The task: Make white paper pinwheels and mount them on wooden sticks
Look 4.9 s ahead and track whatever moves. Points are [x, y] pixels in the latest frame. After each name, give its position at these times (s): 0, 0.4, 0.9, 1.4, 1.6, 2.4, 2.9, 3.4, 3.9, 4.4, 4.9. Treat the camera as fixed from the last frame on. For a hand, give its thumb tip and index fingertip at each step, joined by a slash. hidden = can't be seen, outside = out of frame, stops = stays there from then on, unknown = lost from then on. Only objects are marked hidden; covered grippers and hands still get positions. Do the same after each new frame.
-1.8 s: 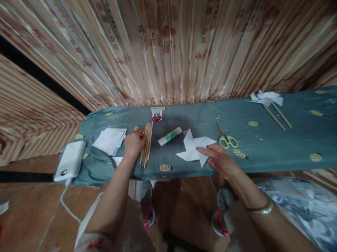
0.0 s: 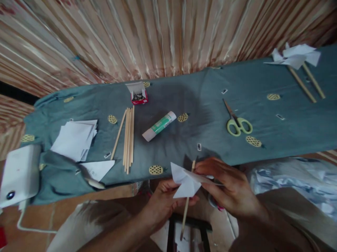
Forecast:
white paper pinwheel: [190, 181] [187, 177] [187, 175] [187, 175] [187, 175] [187, 174] [188, 171] [188, 168] [187, 166] stops
wooden stick: [187, 201] [184, 197] [184, 193] [184, 193] [184, 193] [183, 192] [182, 197] [183, 208] [185, 223] [184, 220] [187, 219]
left hand: [192, 191]/[193, 185] [189, 187]/[188, 183] [191, 190]/[188, 182] [193, 189]/[189, 183] [194, 192]/[189, 183] [196, 189]/[191, 183] [195, 194]/[189, 184] [194, 196]/[191, 187] [193, 198]/[189, 189] [192, 194]/[189, 188] [194, 194]/[191, 188]
right hand: [202, 180]/[197, 176] [198, 177]/[194, 173] [198, 174]/[193, 169] [197, 176]/[192, 169] [199, 174]/[192, 169] [199, 172]/[190, 166] [195, 166]/[192, 167] [193, 167]/[189, 166] [192, 166]/[191, 163] stops

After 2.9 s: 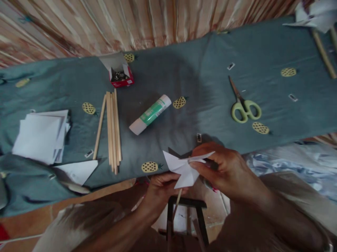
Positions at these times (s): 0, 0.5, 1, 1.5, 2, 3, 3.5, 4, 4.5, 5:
white paper pinwheel: [186, 167] [185, 163] [185, 161] [186, 161] [185, 159] [185, 161] [184, 160] [193, 170] [198, 146] [201, 138]
wooden stick: [180, 194] [182, 204] [185, 212] [184, 208] [187, 208] [189, 208] [187, 210] [184, 213] [174, 194] [179, 178]
left hand: [194, 192]/[187, 179] [194, 196]/[190, 183] [193, 197]/[187, 186] [191, 192]/[187, 184] [193, 192]/[190, 184] [196, 195]/[190, 186] [195, 196]/[189, 185] [199, 206]/[192, 188] [194, 168]/[189, 176] [200, 149]/[202, 141]
right hand: [194, 161]/[191, 163] [191, 162]/[187, 160] [191, 161]/[189, 157] [190, 161]/[189, 158] [189, 160]/[189, 157] [190, 161]/[192, 161] [189, 161]/[191, 159] [198, 177]/[191, 161] [204, 152]/[194, 142] [207, 145]/[197, 135]

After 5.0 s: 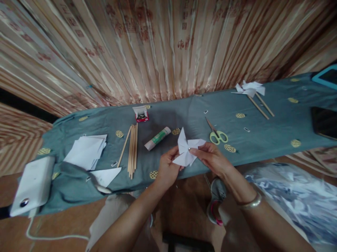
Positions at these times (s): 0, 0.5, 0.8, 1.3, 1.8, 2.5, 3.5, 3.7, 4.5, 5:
white paper pinwheel: [187, 149] [185, 147] [185, 146] [185, 145] [189, 139] [194, 132] [191, 130] [190, 129] [194, 132] [192, 131]
wooden stick: [176, 175] [175, 173] [175, 172] [174, 170] [177, 166] [181, 160] stops
right hand: [189, 152]/[186, 149] [187, 150]/[184, 149] [184, 148]/[184, 148] [185, 147]/[185, 148] [190, 140]/[191, 142] [199, 135]/[198, 134] [196, 139]/[195, 141] [194, 142]/[192, 144] [208, 133]/[207, 134] [206, 135]/[206, 137]

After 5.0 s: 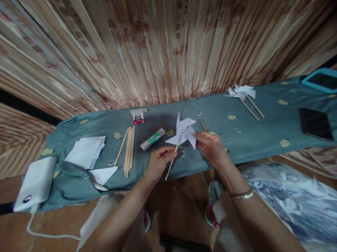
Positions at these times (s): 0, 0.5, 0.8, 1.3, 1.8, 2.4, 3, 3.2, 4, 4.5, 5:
white paper pinwheel: [183, 132] [181, 130] [180, 129] [182, 132] [186, 145] [195, 149] [191, 138] [194, 129] [190, 123] [188, 121] [186, 120]
wooden stick: [174, 157] [173, 155] [173, 155] [173, 159] [176, 177] [178, 178] [177, 164] [179, 155] [177, 147] [176, 145] [175, 144]
left hand: [179, 153]/[176, 151] [178, 152]/[175, 149] [178, 152]/[175, 149] [178, 155]/[176, 152] [182, 172]/[179, 166] [188, 173]/[183, 167] [179, 166]/[178, 165] [181, 158]/[179, 157] [178, 149]/[178, 149] [176, 147]/[177, 147] [175, 147]/[176, 146]
right hand: [195, 135]/[195, 137] [190, 140]/[191, 142] [187, 142]/[186, 146] [204, 131]/[204, 140] [203, 138]/[197, 137] [196, 146]/[194, 145] [198, 134]/[196, 135] [201, 128]/[201, 130] [202, 122]/[205, 124] [200, 126]/[201, 128] [194, 131]/[196, 135]

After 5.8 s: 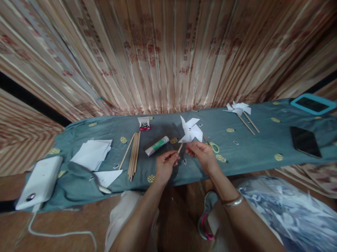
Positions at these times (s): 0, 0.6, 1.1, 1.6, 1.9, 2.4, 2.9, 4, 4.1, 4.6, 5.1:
right hand: [188, 143]/[188, 150] [204, 134]/[202, 137] [202, 135]/[203, 141] [199, 137]/[201, 143] [197, 138]/[199, 143] [191, 140]/[192, 144] [209, 134]/[209, 134] [203, 137]/[203, 139] [202, 137]/[202, 139] [198, 139]/[199, 141] [204, 137]/[203, 139]

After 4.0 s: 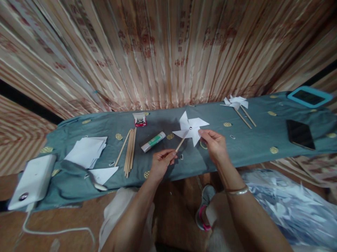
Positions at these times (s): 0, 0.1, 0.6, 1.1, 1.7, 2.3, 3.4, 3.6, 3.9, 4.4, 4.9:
white paper pinwheel: [191, 128] [190, 128] [188, 127] [189, 127] [190, 128] [193, 130] [189, 123] [187, 122] [186, 120] [198, 97] [230, 101]
wooden stick: [178, 148] [177, 148] [177, 147] [177, 147] [178, 148] [180, 149] [178, 144] [178, 144] [178, 141] [192, 122] [238, 118]
left hand: [178, 152]/[177, 152] [178, 152]/[177, 152] [177, 151]/[176, 151] [177, 151]/[176, 152] [177, 152]/[176, 151] [179, 153]/[178, 153] [179, 149]/[178, 148] [179, 147]/[179, 147] [179, 146]/[179, 146] [179, 145]/[177, 143] [181, 146]/[179, 144]
right hand: [198, 131]/[199, 134] [198, 132]/[198, 134] [194, 134]/[195, 137] [200, 132]/[199, 134] [195, 135]/[196, 136] [207, 128]/[206, 131] [195, 134]/[194, 139] [188, 138]/[188, 142] [177, 140]/[179, 143] [191, 119]/[192, 123] [234, 112]/[236, 113]

